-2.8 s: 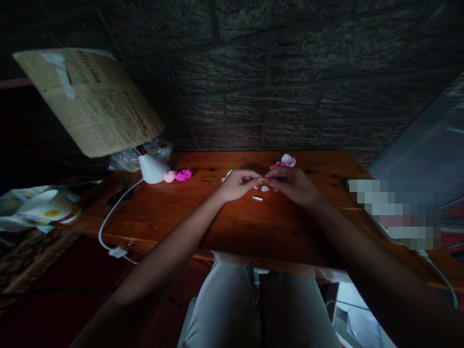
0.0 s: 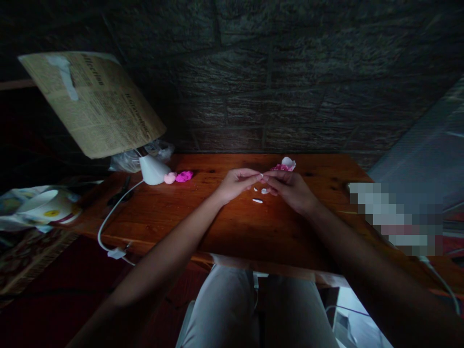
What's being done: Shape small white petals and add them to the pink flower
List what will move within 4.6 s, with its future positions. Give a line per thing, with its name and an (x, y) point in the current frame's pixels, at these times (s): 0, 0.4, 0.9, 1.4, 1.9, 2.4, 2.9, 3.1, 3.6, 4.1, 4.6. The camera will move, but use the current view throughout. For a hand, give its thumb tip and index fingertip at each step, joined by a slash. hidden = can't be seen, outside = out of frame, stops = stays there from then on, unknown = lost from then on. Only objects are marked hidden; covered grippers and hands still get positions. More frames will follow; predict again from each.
left hand: (265, 177)/(264, 178) (267, 183)/(263, 178) (263, 174)/(259, 178) (261, 173)/(256, 176) (268, 185)/(265, 185) (265, 182)/(261, 181) (262, 181)/(258, 172) (262, 180)/(253, 171) (265, 186)/(261, 172) stops

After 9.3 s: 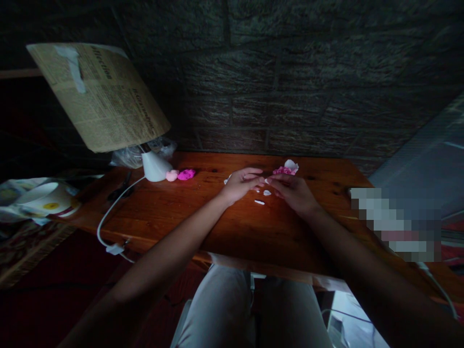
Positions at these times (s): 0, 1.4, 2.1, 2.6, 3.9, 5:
thin white clay roll: (260, 202) hidden (265, 178) (266, 178) (268, 177) (271, 176)
left hand: (268, 181)/(264, 173) (266, 194)/(265, 193) (267, 181)/(265, 177) (267, 183)/(267, 178) (269, 183)/(267, 181) (271, 181)/(270, 179)
right hand: (265, 181)/(265, 182) (267, 178)/(268, 176) (268, 177)/(267, 172) (267, 177)/(268, 173) (265, 180)/(265, 179) (269, 179)/(265, 175)

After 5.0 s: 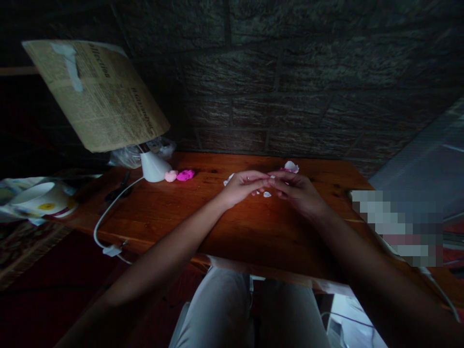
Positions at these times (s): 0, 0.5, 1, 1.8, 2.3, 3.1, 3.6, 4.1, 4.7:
thin white clay roll: (271, 178) (268, 179) (268, 180) (271, 179) (270, 178) (269, 199) stops
tiny white clay scrap: (258, 192) (258, 192) (258, 192) (258, 192) (258, 192) (258, 193) (264, 183) (267, 181) (268, 180)
left hand: (271, 183)/(270, 181) (269, 180)/(268, 180) (271, 181)/(269, 182) (271, 186)/(270, 185) (269, 185)/(267, 181) (258, 194)/(259, 194) (264, 186)/(263, 186) (267, 183)/(267, 183) (268, 182)/(267, 182)
right hand: (269, 181)/(265, 176) (268, 183)/(266, 180) (269, 181)/(265, 179) (268, 181)/(266, 179) (273, 178)/(270, 175) (270, 179)/(268, 182) (265, 188)/(262, 189) (266, 183)/(265, 188) (266, 181)/(266, 186)

